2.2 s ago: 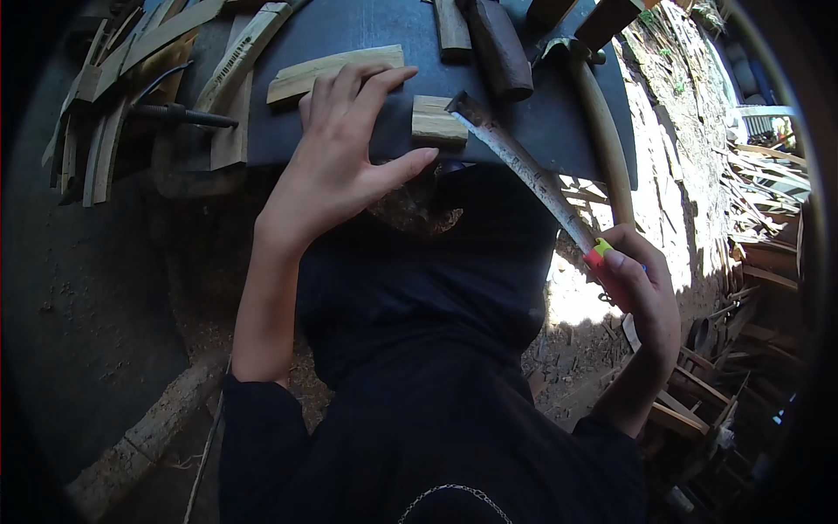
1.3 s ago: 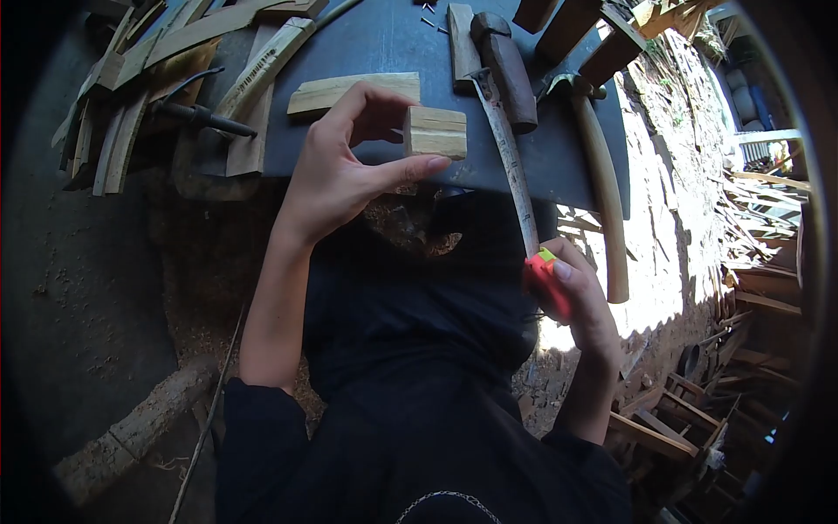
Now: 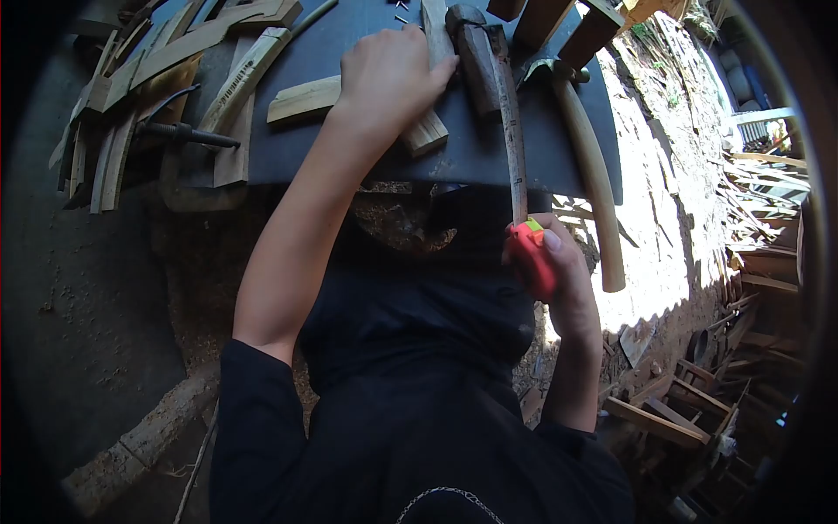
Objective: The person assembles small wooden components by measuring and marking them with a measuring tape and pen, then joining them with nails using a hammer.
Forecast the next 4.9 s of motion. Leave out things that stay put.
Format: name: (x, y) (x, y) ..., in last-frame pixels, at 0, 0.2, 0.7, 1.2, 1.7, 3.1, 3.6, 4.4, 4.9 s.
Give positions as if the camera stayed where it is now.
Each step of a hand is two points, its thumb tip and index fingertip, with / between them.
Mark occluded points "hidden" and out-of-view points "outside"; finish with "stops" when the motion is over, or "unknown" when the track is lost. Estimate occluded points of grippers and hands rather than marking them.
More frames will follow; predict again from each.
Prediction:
red and yellow tape measure: (530, 257) (532, 261) (524, 255) (527, 260) (524, 264) (513, 255) (494, 273) (484, 273) (528, 260)
narrow angled wooden piece: (436, 29) (444, 25) (438, 17) (418, 15) (409, 27) (419, 37) outside (400, 12) (400, 28)
blue ballpoint pen: hidden hidden hidden hidden hidden (540, 281) (531, 290) (512, 291) hidden
left hand: (451, 63)/(409, 53) (460, 62)/(407, 55) (389, 2)/(407, 9) (399, 30)/(455, 29) (379, 16)/(417, 44) (397, 23)/(417, 47) outside (324, 2)/outside (441, 35)/(410, 60)
right hand: (546, 230)/(515, 232) (550, 236)/(514, 235) (533, 237)/(507, 228) (534, 251)/(509, 224) (527, 258)/(509, 230) (500, 256)/(514, 225) (485, 275)/(481, 232) (468, 274)/(477, 237) (528, 249)/(518, 229)

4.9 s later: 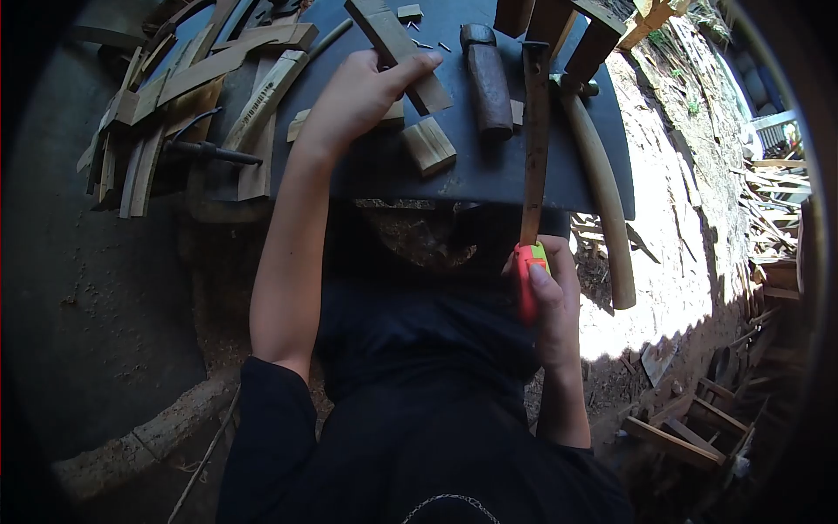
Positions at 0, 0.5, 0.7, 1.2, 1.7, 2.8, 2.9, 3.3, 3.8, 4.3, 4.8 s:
red and yellow tape measure: (530, 276) (515, 299) (519, 294) (507, 291) (509, 289) (511, 288) (509, 289) (497, 315) (506, 312) (496, 315) (491, 317)
small square wooden block: (428, 145) (428, 145) (424, 144) (418, 134) (423, 137) (423, 142) (423, 142) (423, 142) (419, 139) (408, 161) (408, 161)
narrow angled wooden piece: (399, 55) (417, 108) stops
blue ballpoint pen: hidden hidden hidden (539, 300) (540, 302) (540, 295) (539, 297) (524, 324) (537, 315) (547, 285) (557, 250)
left hand: (441, 59)/(416, 83) (427, 169)/(413, 117) (426, 170)/(412, 113) (436, 169)/(406, 97) (437, 170)/(417, 98) (444, 215)/(436, 212) (467, 231)/(469, 227) (480, 263)/(496, 265) (426, 170)/(397, 117) (413, 227)/(403, 197) (475, 284)/(507, 281)
right hand: (529, 265)/(522, 246) (517, 278)/(510, 283) (524, 272)/(512, 276) (505, 278)/(503, 269) (505, 279)/(507, 270) (507, 271)/(513, 272) (504, 272)/(512, 273) (489, 301)/(504, 292) (503, 294)/(508, 291) (494, 294)/(498, 292) (495, 289)/(501, 286)

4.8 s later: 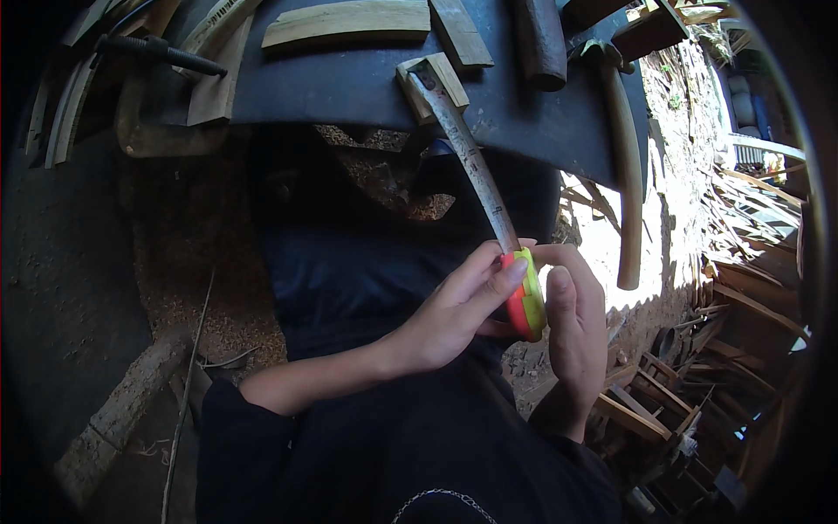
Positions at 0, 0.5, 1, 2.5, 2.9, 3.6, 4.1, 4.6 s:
blue ballpoint pen: (616, 231) (641, 190) (548, 80) (533, 71) (531, 71) stops
left hand: (516, 256)/(532, 250) (522, 259)/(533, 267) stops
right hand: (549, 267)/(530, 257) (738, 197)/(654, 157) (489, 80)/(484, 58) (461, 90)/(469, 87) (463, 89)/(472, 88) (466, 88)/(474, 88) (466, 88)/(473, 88) (461, 83)/(469, 86)

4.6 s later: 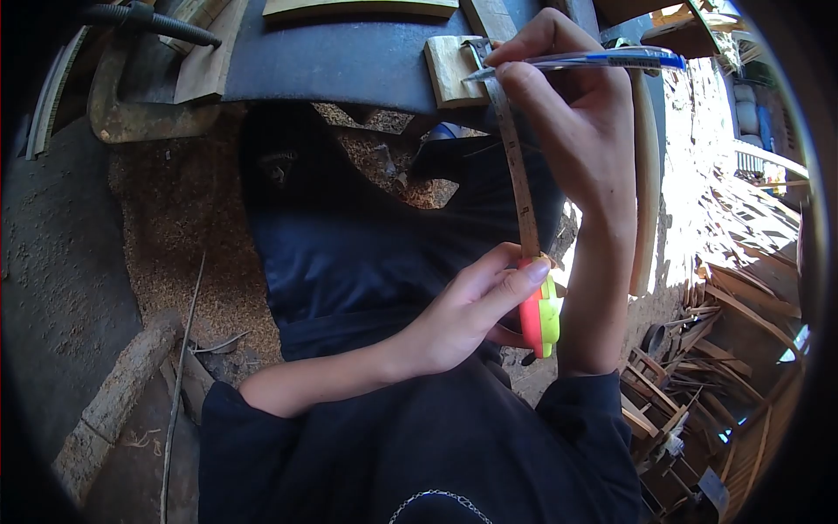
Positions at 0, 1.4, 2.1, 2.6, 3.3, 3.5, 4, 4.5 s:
red and yellow tape measure: (540, 307) (511, 315) (484, 332) stops
blue ballpoint pen: (576, 60) (594, 57) (579, 65) (575, 51) (528, 6) (527, 8) (543, 7) outside
left hand: (536, 260)/(548, 267) (517, 266)/(543, 269) (490, 287)/(514, 280) (485, 282)/(513, 286) (479, 275)/(513, 283) stops
right hand: (501, 67)/(510, 71) (528, 42)/(527, 40) (516, 52)/(498, 45) (494, 40)/(489, 32) (459, 24)/(467, 36) (461, 25)/(471, 38) (477, 12)/(483, 25) (451, 19)/(461, 30)

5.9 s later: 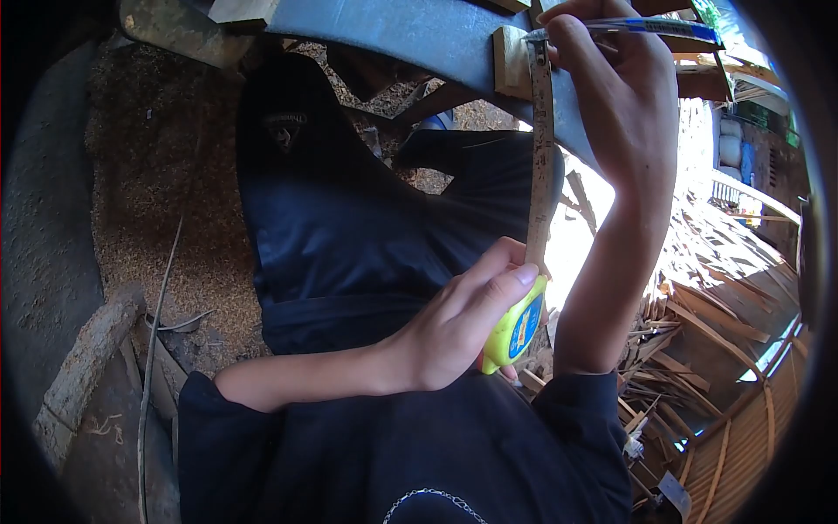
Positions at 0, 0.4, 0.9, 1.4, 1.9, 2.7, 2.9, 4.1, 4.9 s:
red and yellow tape measure: (516, 324) (513, 320) (464, 290) outside outside stops
blue ballpoint pen: (622, 26) (625, 29) (705, 77) (655, 81) (632, 74) (633, 75) (636, 79) (631, 77) (652, 99)
left hand: (528, 267)/(547, 279) (526, 266)/(546, 278) (512, 272)/(504, 251) outside (523, 89)/(542, 28) (521, 92)/(537, 29) (521, 90)/(537, 28) (520, 87)/(545, 30) (519, 89)/(539, 26)
right hand: (565, 23)/(563, 36) (573, 24)/(569, 39) (672, 47)/(651, 26) (603, 47)/(595, 41) (576, 44)/(574, 47) (578, 42)/(573, 44) (584, 48)/(576, 52) (574, 54)/(570, 58) (603, 64)/(594, 65)

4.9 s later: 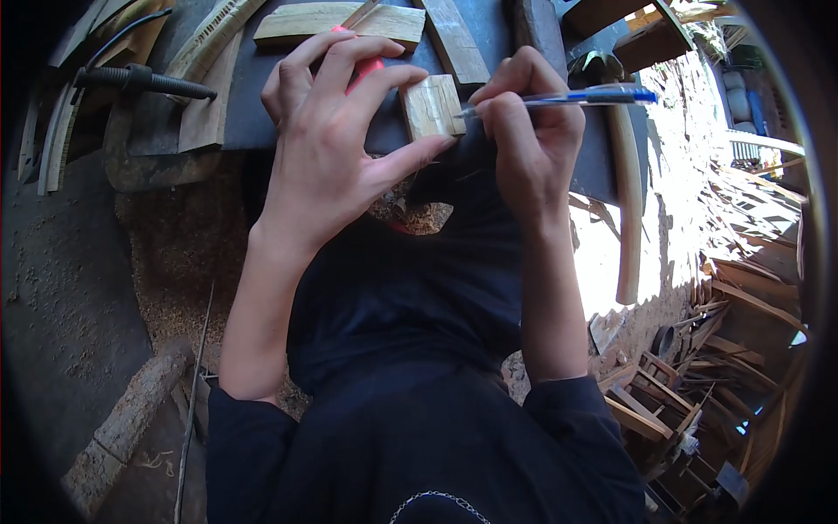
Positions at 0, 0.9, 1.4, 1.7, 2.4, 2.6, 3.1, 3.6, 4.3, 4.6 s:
narrow angled wooden piece: (453, 39) (538, 62) (448, 70) (454, 81) (437, 63) (411, 10) (466, 18) (477, 26) stops
blue ballpoint pen: (557, 100) (667, 173) (587, 157) (578, 159) (593, 130) (565, 72) (532, 72) (499, 56) (461, 74) (461, 74)
left hand: (425, 142)/(418, 77) (462, 145)/(422, 29) (518, 80)/(488, 33) (526, 96)/(493, 47) (493, 72)/(459, 15) (491, 13)/outside outside (403, 108)/(408, 88) (429, 102)/(428, 69) outside
right hand: (486, 88)/(484, 91) (591, 130)/(620, 128) (563, 114)/(537, 71) (533, 125)/(526, 90) (538, 114)/(526, 136) (536, 107)/(526, 124) (522, 103)/(525, 93) (498, 89)/(514, 116) (499, 78)/(516, 47) (527, 90)/(544, 60)

